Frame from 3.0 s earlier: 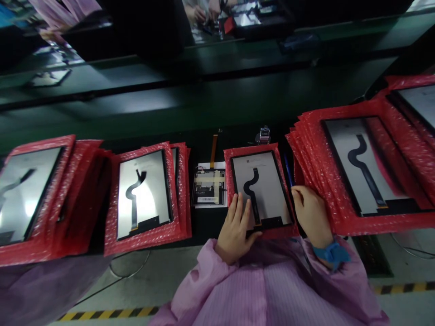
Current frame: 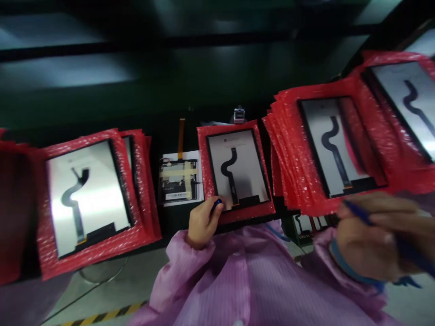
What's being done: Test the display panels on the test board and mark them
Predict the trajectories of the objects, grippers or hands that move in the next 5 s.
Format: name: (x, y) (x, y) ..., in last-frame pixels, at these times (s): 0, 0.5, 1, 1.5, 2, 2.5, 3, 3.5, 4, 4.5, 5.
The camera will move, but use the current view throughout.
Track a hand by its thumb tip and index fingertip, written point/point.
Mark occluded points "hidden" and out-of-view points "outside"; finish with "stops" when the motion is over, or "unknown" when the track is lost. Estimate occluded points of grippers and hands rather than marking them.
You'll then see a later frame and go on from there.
blue marker pen: (335, 187) (423, 173) (350, 190) (283, 206) (271, 211) (270, 156) stops
blue pen cap: (217, 205) (215, 204) (223, 214) (246, 225) hidden hidden hidden hidden hidden hidden hidden
left hand: (221, 204)/(223, 203) (220, 204)/(221, 202) (228, 214)/(230, 210) (253, 230)/(255, 226) (248, 227)/(256, 226) (241, 213)/(242, 207) (287, 239)/(297, 237) (294, 242)/(292, 240) (296, 234)/(298, 226) (284, 225)/(290, 215) (282, 217)/(283, 215)

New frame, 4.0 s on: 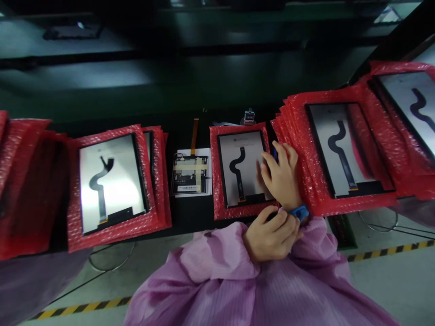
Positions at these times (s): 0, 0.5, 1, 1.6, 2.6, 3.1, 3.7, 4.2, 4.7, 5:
orange flex cable of the test board: (195, 135) (195, 135) (195, 135) (195, 135) (195, 135) (195, 135) (195, 135) (190, 139) (186, 129) (194, 133)
left hand: (299, 230)/(301, 223) (288, 221)/(294, 212) (285, 215)/(287, 212) (285, 210)/(292, 203) unknown
right hand: (264, 165)/(260, 154) (265, 162)/(262, 151) (267, 162)/(266, 147) (267, 162)/(266, 150) unknown

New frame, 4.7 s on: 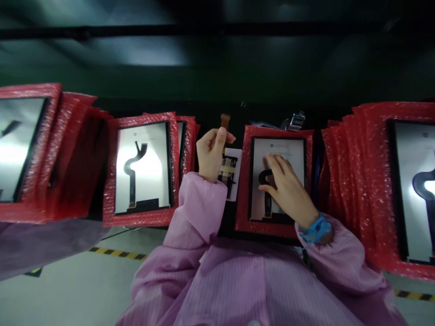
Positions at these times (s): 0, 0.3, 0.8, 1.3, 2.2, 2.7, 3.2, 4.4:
orange flex cable of the test board: (224, 129) (231, 135) (244, 156) (247, 167) (247, 170) (248, 170) (233, 161) (233, 161)
left hand: (223, 126)/(230, 137) (234, 131)/(235, 137) (248, 153)/(247, 161) (250, 167)/(249, 171) (252, 170)/(247, 175) (254, 170)/(249, 172) (230, 196)/(232, 184) (241, 207)/(250, 191)
right hand: (261, 183)/(263, 154) (264, 182)/(261, 154) (267, 171)/(272, 146) (260, 173)/(262, 181) (256, 174)/(260, 181) (255, 174)/(256, 178) (291, 221)/(292, 206) (291, 272)/(305, 233)

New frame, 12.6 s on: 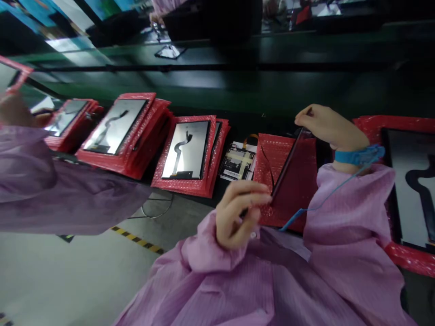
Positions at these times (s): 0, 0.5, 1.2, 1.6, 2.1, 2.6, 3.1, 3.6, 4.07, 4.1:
display panel with black flex cable: (288, 163) (286, 165) (295, 166) (300, 167) (279, 177) stops
orange flex cable of the test board: (251, 139) (251, 139) (251, 139) (251, 139) (251, 139) (255, 155) (255, 155) (253, 134) stops

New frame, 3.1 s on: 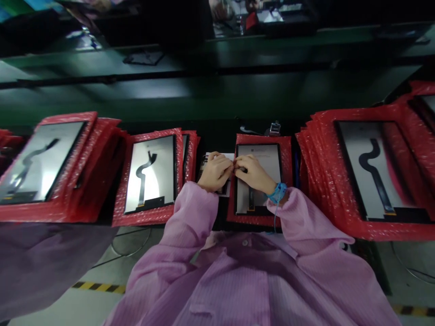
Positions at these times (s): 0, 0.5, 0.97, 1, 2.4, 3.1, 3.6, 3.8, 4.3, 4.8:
display panel with black flex cable: (259, 180) (259, 180) (259, 179) (260, 179) hidden (150, 179) stops
red bubble wrap sleeve: (260, 181) (260, 181) (261, 182) (261, 182) hidden (149, 182) stops
display panel with black flex cable: (383, 171) (383, 171) (383, 171) (383, 171) (383, 171) (383, 171) (362, 203) (321, 202) (263, 189) (264, 184)
red bubble wrap sleeve: (380, 174) (380, 174) (380, 174) (380, 174) (380, 174) (380, 174) (359, 202) (318, 203) (261, 189) (261, 185)
orange flex cable of the test board: (231, 162) (224, 141) stops
left hand: (232, 166)/(230, 174) (207, 165)/(202, 149) (249, 210)/(243, 184) (248, 210)/(240, 184) unknown
right hand: (236, 171)/(236, 175) (256, 149)/(252, 152) (283, 140)/(278, 141) (285, 139)/(279, 140) (252, 160)/(252, 155) (355, 230)/(359, 222) (322, 244)/(311, 243) (324, 270)/(323, 260) (291, 222)/(288, 208) (292, 213)/(293, 199)

